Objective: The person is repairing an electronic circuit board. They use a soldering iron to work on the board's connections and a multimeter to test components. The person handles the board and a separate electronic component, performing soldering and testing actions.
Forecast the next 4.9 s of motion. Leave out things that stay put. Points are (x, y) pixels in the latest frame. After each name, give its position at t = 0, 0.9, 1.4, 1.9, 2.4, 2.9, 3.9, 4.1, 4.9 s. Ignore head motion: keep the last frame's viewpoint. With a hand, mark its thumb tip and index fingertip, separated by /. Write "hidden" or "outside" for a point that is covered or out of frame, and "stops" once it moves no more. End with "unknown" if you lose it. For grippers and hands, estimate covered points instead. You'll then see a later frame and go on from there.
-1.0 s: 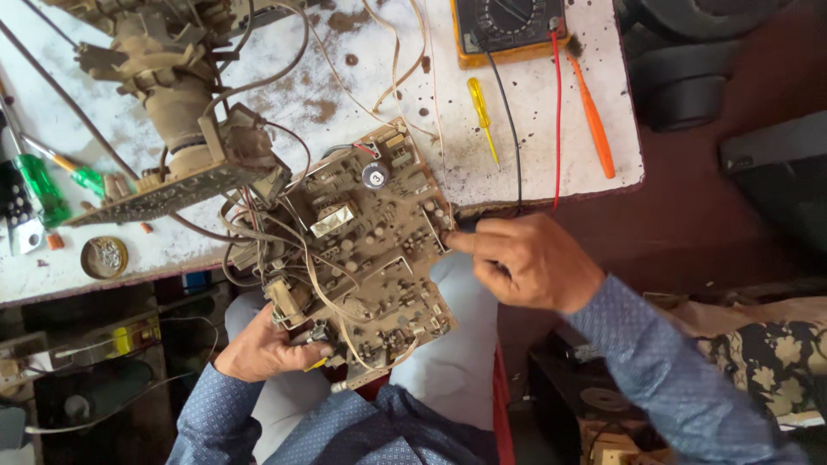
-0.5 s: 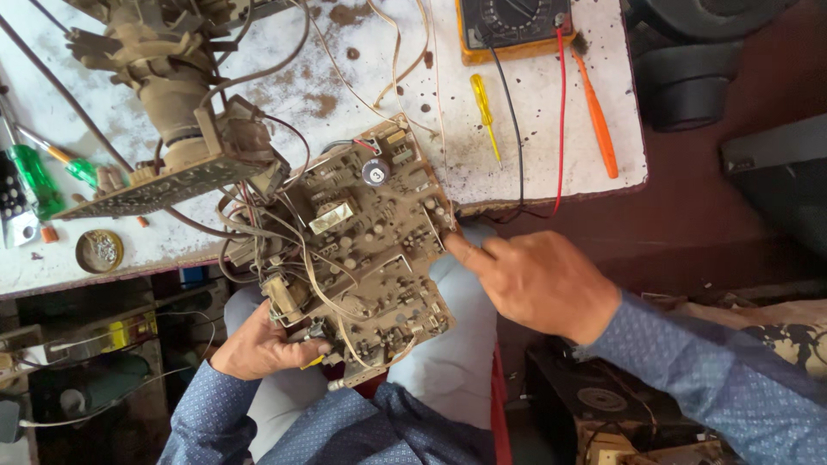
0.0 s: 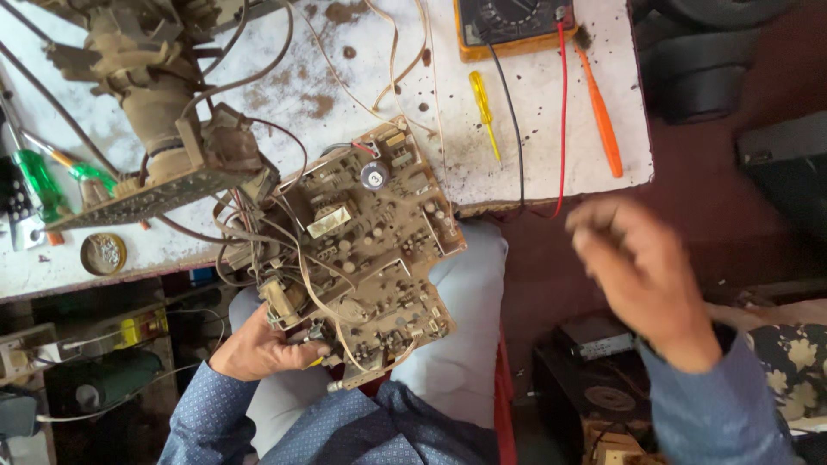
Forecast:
dusty brown circuit board: (362, 256) (371, 251) (362, 283) (269, 267) stops
tiny orange electronic component: hidden (533, 271) (357, 382) (67, 352) (71, 339) (99, 319) hidden hidden (489, 313)
left hand: (318, 349)/(325, 294) (331, 337)/(334, 321) (342, 355)/(354, 303) (85, 375)/(59, 350) (68, 342)/(67, 333) (93, 319)/(95, 314) (96, 285)/(57, 276) (97, 282)/(61, 274) (242, 378)/(199, 347)
right hand: (586, 242)/(576, 231) (547, 278)/(535, 261) (368, 382)/(351, 366) (61, 351)/(71, 336) (58, 338)/(72, 334) (90, 319)/(104, 316) (72, 250)/(82, 236) (71, 252)/(82, 238) (524, 325)/(512, 319)

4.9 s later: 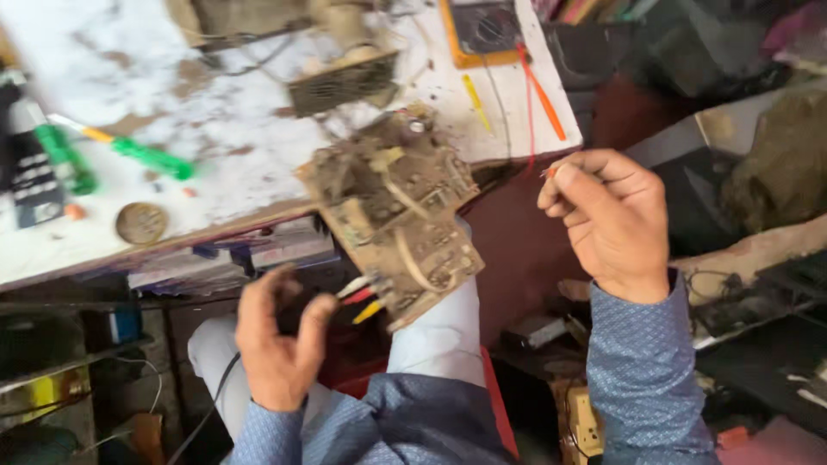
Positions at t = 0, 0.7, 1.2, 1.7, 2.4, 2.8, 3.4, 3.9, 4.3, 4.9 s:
dusty brown circuit board: (394, 220) (414, 213) (414, 213) (412, 217) (412, 212) stops
tiny orange electronic component: (547, 172) (513, 196) (518, 186) hidden hidden hidden hidden hidden hidden hidden
left hand: (326, 297)/(289, 270) (385, 304)/(366, 282) (387, 304)/(365, 283) (382, 309)/(361, 285) (384, 300)/(361, 280) stops
right hand: (569, 171)/(562, 170) (523, 198)/(520, 189) (525, 191)/(526, 180) (501, 187)/(496, 178) (491, 190)/(487, 179) (491, 185)/(495, 181) (488, 180)/(490, 181) (489, 183)/(494, 179) (487, 187)/(492, 184) (485, 184)/(479, 179)

